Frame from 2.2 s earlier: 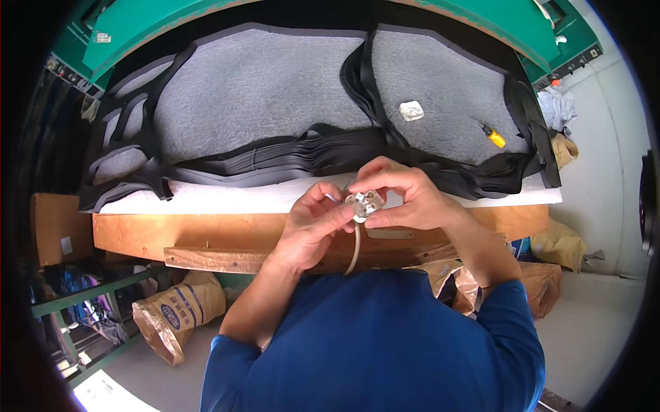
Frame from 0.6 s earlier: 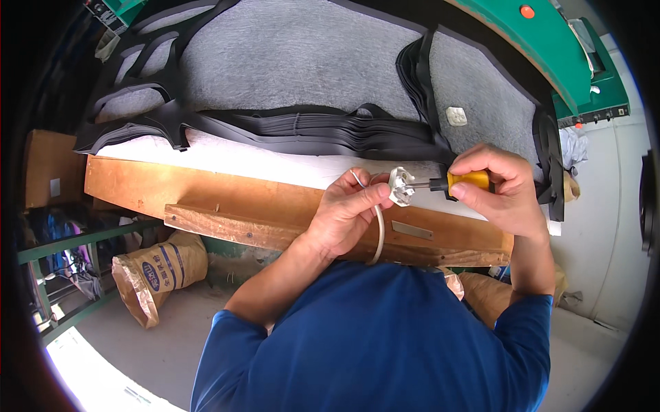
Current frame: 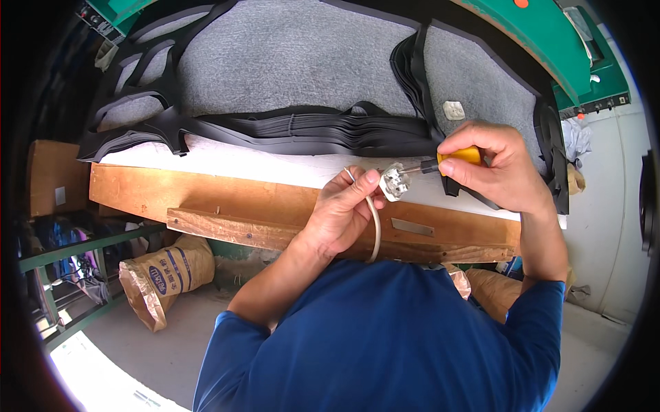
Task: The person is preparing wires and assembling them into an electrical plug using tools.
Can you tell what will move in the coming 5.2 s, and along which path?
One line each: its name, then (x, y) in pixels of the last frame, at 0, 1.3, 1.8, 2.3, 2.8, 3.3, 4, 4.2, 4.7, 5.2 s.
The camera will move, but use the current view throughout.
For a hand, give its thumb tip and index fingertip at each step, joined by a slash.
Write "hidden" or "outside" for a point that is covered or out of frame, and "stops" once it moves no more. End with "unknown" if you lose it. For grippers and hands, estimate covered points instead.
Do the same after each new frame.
white electrical plug body: (395, 182) (396, 175) (396, 175) (396, 173) (392, 173) (391, 172) (388, 166) (388, 166) (388, 170) (388, 175)
yellow-handled screwdriver: (445, 162) (435, 136) (427, 136) (422, 129) (407, 127) (394, 127) (389, 119) (397, 118) (403, 119) (428, 109)
left hand: (371, 175)/(362, 183) (371, 173)/(371, 180) (369, 173)/(377, 176) (369, 173)/(380, 170) (365, 173)/(374, 172) (364, 171)/(366, 178) (361, 169)/(360, 175) (362, 168)/(354, 177) (366, 172)/(365, 171) (376, 187)/(380, 149)
right hand: (445, 166)/(445, 158) (431, 134)/(433, 129) (433, 145)/(427, 130) (419, 128)/(410, 107) (405, 135)/(396, 104) (404, 139)/(395, 111) (396, 125)/(395, 108) (406, 124)/(392, 104) (406, 133)/(394, 111) (429, 120)/(424, 101)

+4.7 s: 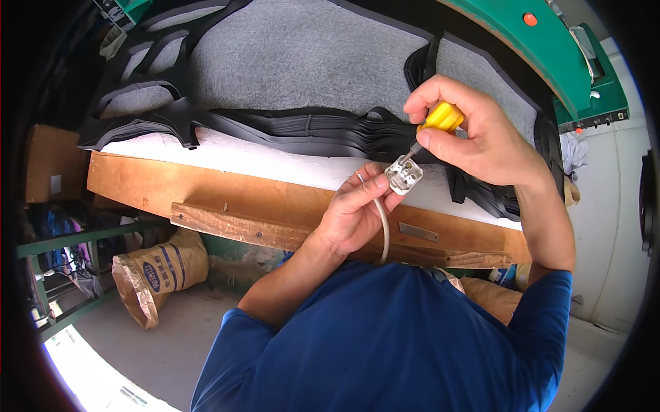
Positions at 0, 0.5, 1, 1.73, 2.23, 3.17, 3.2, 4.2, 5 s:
white electrical plug body: (403, 175) (403, 180) (402, 176) (390, 166) (391, 165) (393, 165) (393, 165) (402, 164) (399, 165)
yellow-handled screwdriver: (433, 128) (450, 121) (456, 189) (448, 181) (437, 174) stops
white power cable: (386, 225) (385, 226) (388, 222) (389, 223) (389, 222) (392, 222) (393, 222) (399, 222) (400, 222)
left hand: (382, 176)/(381, 175) (392, 190)/(396, 154) (384, 177)/(390, 157) (369, 158)/(390, 160) (370, 156)/(383, 158) (377, 160)/(382, 161) (378, 161)/(382, 162) (400, 180)/(397, 172) (391, 172)/(394, 171)
right hand: (427, 141)/(417, 119) (448, 130)/(444, 112) (455, 201)/(462, 180) (443, 188)/(459, 172) (429, 182)/(445, 167) (429, 181)/(444, 166) (429, 183)/(442, 168) (452, 183)/(444, 163) (443, 183)/(439, 166)

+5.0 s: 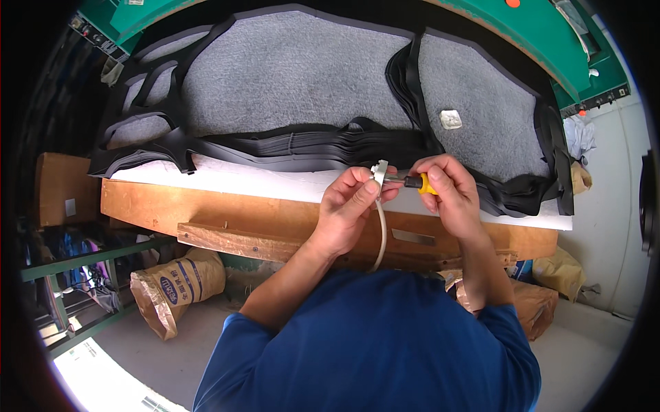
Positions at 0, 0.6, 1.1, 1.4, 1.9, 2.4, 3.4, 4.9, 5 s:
white electrical plug body: (379, 174) (379, 175) (384, 183) (387, 182) (393, 184) (396, 181) (404, 176) (386, 177) (383, 175)
yellow-handled screwdriver: (422, 183) (422, 189) (423, 201) (425, 202) (420, 193) (420, 188) (430, 182) (405, 217) (403, 216)
left hand: (371, 182)/(375, 181) (370, 184)/(375, 181) (377, 195)/(378, 194) (382, 195)/(380, 192) (385, 195)/(386, 190) (383, 190)/(388, 184) (386, 203)/(380, 169) (375, 193)/(379, 160) (372, 190)/(374, 157)
right hand: (426, 188)/(422, 171) (415, 204)/(412, 177) (406, 212)/(408, 191) (413, 215)/(415, 189) (399, 200)/(402, 177) (400, 196)/(402, 169) (414, 191)/(417, 162) (382, 221)/(390, 208) (380, 223)/(387, 210)

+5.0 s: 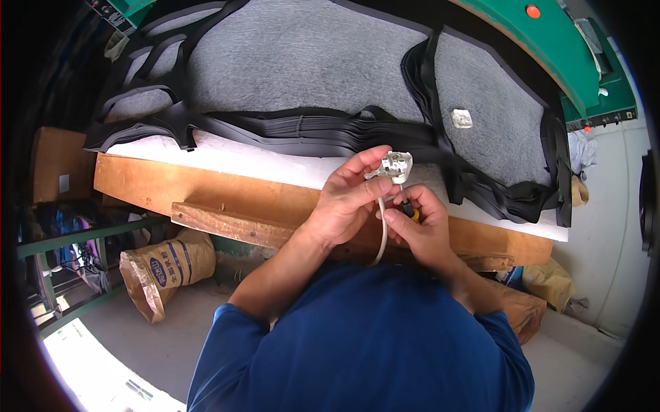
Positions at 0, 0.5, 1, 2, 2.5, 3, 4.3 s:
white electrical plug body: (395, 167) (381, 153) (388, 164) stops
yellow-handled screwdriver: (410, 211) (424, 225) (428, 210) (423, 108) (413, 113) (389, 95) (391, 103)
white power cable: (384, 230) (397, 237) (403, 232) (401, 220) stops
left hand: (383, 181)/(386, 148) (369, 168)/(372, 137) (377, 180)/(379, 143) (379, 175)/(382, 141) (380, 177)/(383, 142) (378, 174)/(383, 142) (377, 182)/(383, 143)
right hand: (386, 216)/(395, 204) (400, 229)/(410, 215) (409, 214)/(415, 201) (417, 124)/(408, 91) (409, 132)/(390, 95) (378, 100)/(365, 79) (387, 110)/(367, 88)

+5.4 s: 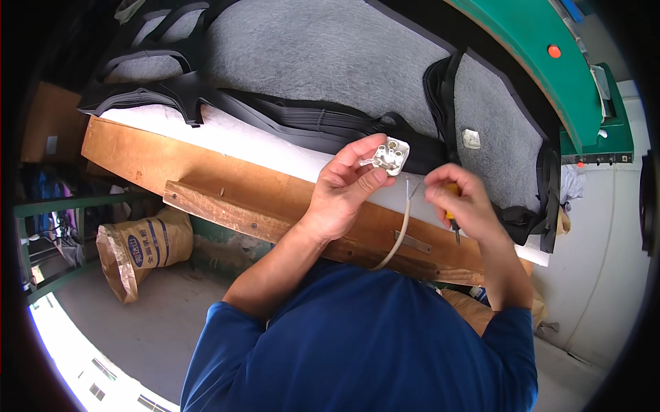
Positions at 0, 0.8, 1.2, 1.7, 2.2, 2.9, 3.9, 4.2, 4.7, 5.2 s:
white electrical plug body: (390, 156) (394, 162) (397, 168) (397, 167) (396, 166) (396, 167) (399, 171) (398, 178) (388, 173) (376, 180)
yellow-handled screwdriver: (452, 206) (423, 213) (422, 212) (422, 212) (420, 211) (418, 209) (440, 164) (434, 164) (422, 183) (402, 182)
white power cable: (404, 227) (392, 232) (390, 232) (390, 231) (389, 231) (388, 231) (391, 227) (392, 230) (388, 227) (380, 238)
left hand: (382, 173)/(382, 137) (389, 184)/(390, 147) (391, 191)/(395, 155) (394, 193)/(393, 154) (392, 189)/(393, 152) (391, 189)/(395, 156) (394, 188)/(397, 158) (395, 191)/(397, 162) (390, 187)/(394, 163) (384, 187)/(387, 164)
right hand: (431, 191)/(430, 188) (394, 210)/(399, 211) (391, 208)/(398, 209) (393, 208)/(398, 209) (391, 207)/(397, 208) (390, 205)/(395, 207) (430, 171)/(440, 143) (424, 172)/(431, 147) (403, 185)/(419, 160) (405, 186)/(411, 173)

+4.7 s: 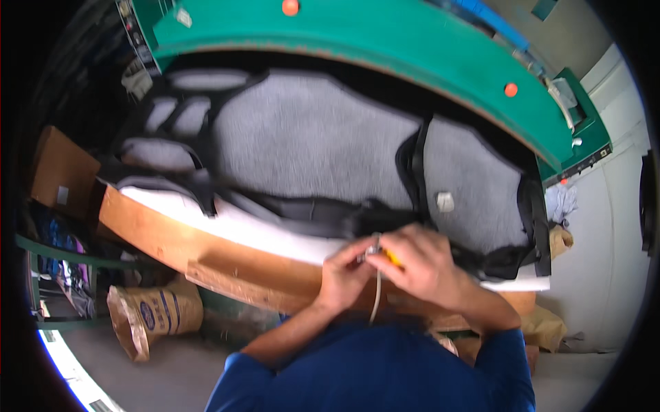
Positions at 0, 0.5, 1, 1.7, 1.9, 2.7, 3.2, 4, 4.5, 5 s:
yellow-handled screwdriver: (391, 256) (378, 258) (378, 251) (378, 241) (377, 240) (377, 247) (381, 239) (382, 242) (383, 244) (387, 246)
right hand: (378, 260)/(386, 241) (380, 260)/(384, 250) (380, 254)/(381, 246) (375, 256)/(374, 234) (374, 250)/(376, 229) (372, 244)/(381, 231) (386, 237)/(387, 228) (375, 253)/(384, 239) (380, 249)/(390, 239) (393, 248)/(399, 238)

